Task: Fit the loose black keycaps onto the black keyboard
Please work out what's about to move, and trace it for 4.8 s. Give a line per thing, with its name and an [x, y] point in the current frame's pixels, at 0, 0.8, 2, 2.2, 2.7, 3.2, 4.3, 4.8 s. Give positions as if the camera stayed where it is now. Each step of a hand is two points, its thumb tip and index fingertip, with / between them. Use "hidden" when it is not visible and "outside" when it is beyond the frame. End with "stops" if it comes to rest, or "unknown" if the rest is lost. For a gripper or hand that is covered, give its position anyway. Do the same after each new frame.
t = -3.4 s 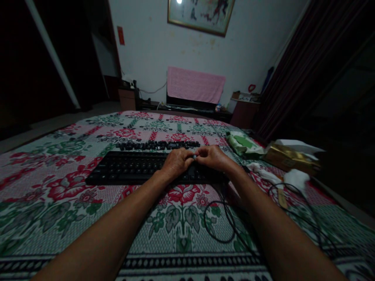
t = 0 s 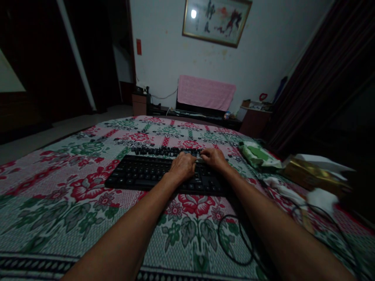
black keycap: [201, 154] [208, 166] [205, 171] stops
left hand: [196, 163]/[197, 161] [208, 168]/[208, 169] [203, 172]/[206, 168] [203, 173]/[205, 169] stops
right hand: [203, 156]/[201, 155] [213, 170]/[208, 167] [208, 173]/[206, 171] stops

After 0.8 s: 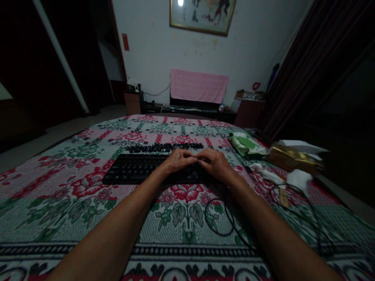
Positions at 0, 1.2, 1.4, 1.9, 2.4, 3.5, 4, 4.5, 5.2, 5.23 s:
left hand: [195, 160]/[196, 161] [193, 163]/[195, 160] [193, 164]/[195, 161] [193, 164]/[194, 162] [193, 164]/[194, 162] [194, 164]/[194, 163] [194, 165]/[194, 163] [193, 164]/[194, 164] [176, 168]/[177, 168] [176, 168]/[177, 169]

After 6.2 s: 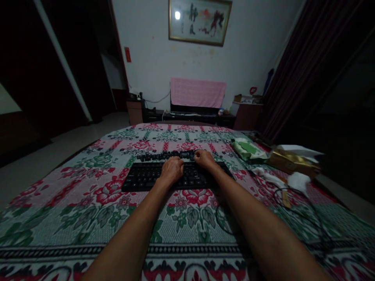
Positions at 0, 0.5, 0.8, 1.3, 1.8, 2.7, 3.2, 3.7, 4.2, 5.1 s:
black keycap: hidden hidden [191, 156] [197, 155] [196, 165] [197, 168] [195, 168] [197, 168] [195, 169] [195, 171]
left hand: [183, 164]/[184, 164] [182, 166]/[183, 166] [182, 166]/[182, 167] [185, 165]/[187, 162] [194, 166]/[196, 164] [191, 169]/[195, 168] [190, 171]/[194, 169] [190, 171]/[194, 169] [190, 171]/[194, 169] [193, 173]/[195, 169]
right hand: [195, 157]/[195, 154] [191, 158]/[194, 156] [192, 158]/[195, 157] [198, 158]/[199, 154] [197, 170]/[195, 163] [204, 172]/[198, 167] [202, 175]/[196, 169] [201, 174]/[198, 169] [201, 176]/[196, 174] [200, 176]/[195, 170]

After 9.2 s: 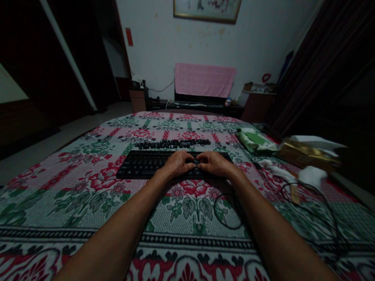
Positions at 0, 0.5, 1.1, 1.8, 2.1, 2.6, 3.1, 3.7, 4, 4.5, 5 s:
right hand: [200, 166]/[195, 162] [200, 165]/[195, 162] [200, 165]/[196, 162] [199, 166]/[196, 163] [198, 167]/[198, 164] [198, 167]/[194, 162] [199, 166]/[195, 163] [203, 161]/[200, 156] [203, 161]/[199, 157] [203, 160]/[197, 154] [204, 158]/[198, 154]

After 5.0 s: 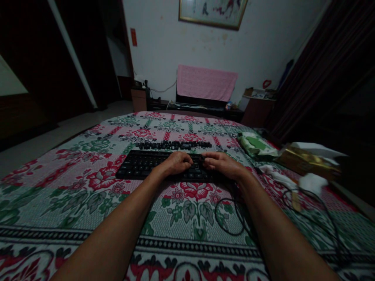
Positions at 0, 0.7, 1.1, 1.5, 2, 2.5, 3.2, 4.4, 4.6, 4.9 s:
left hand: [189, 165]/[192, 165] [188, 164]/[192, 165] [188, 164]/[192, 165] [189, 164]/[192, 165] [188, 165]/[192, 166] [188, 165]/[192, 164] [190, 164]/[198, 164] [173, 154]/[177, 153] stops
right hand: [206, 160]/[200, 156] [202, 164]/[197, 158] [201, 167]/[196, 161] [201, 167]/[197, 162] [201, 166]/[197, 163] [203, 166]/[196, 162] [202, 166]/[194, 162] [197, 152]/[194, 149] [194, 148]/[190, 145] [191, 148]/[189, 144]

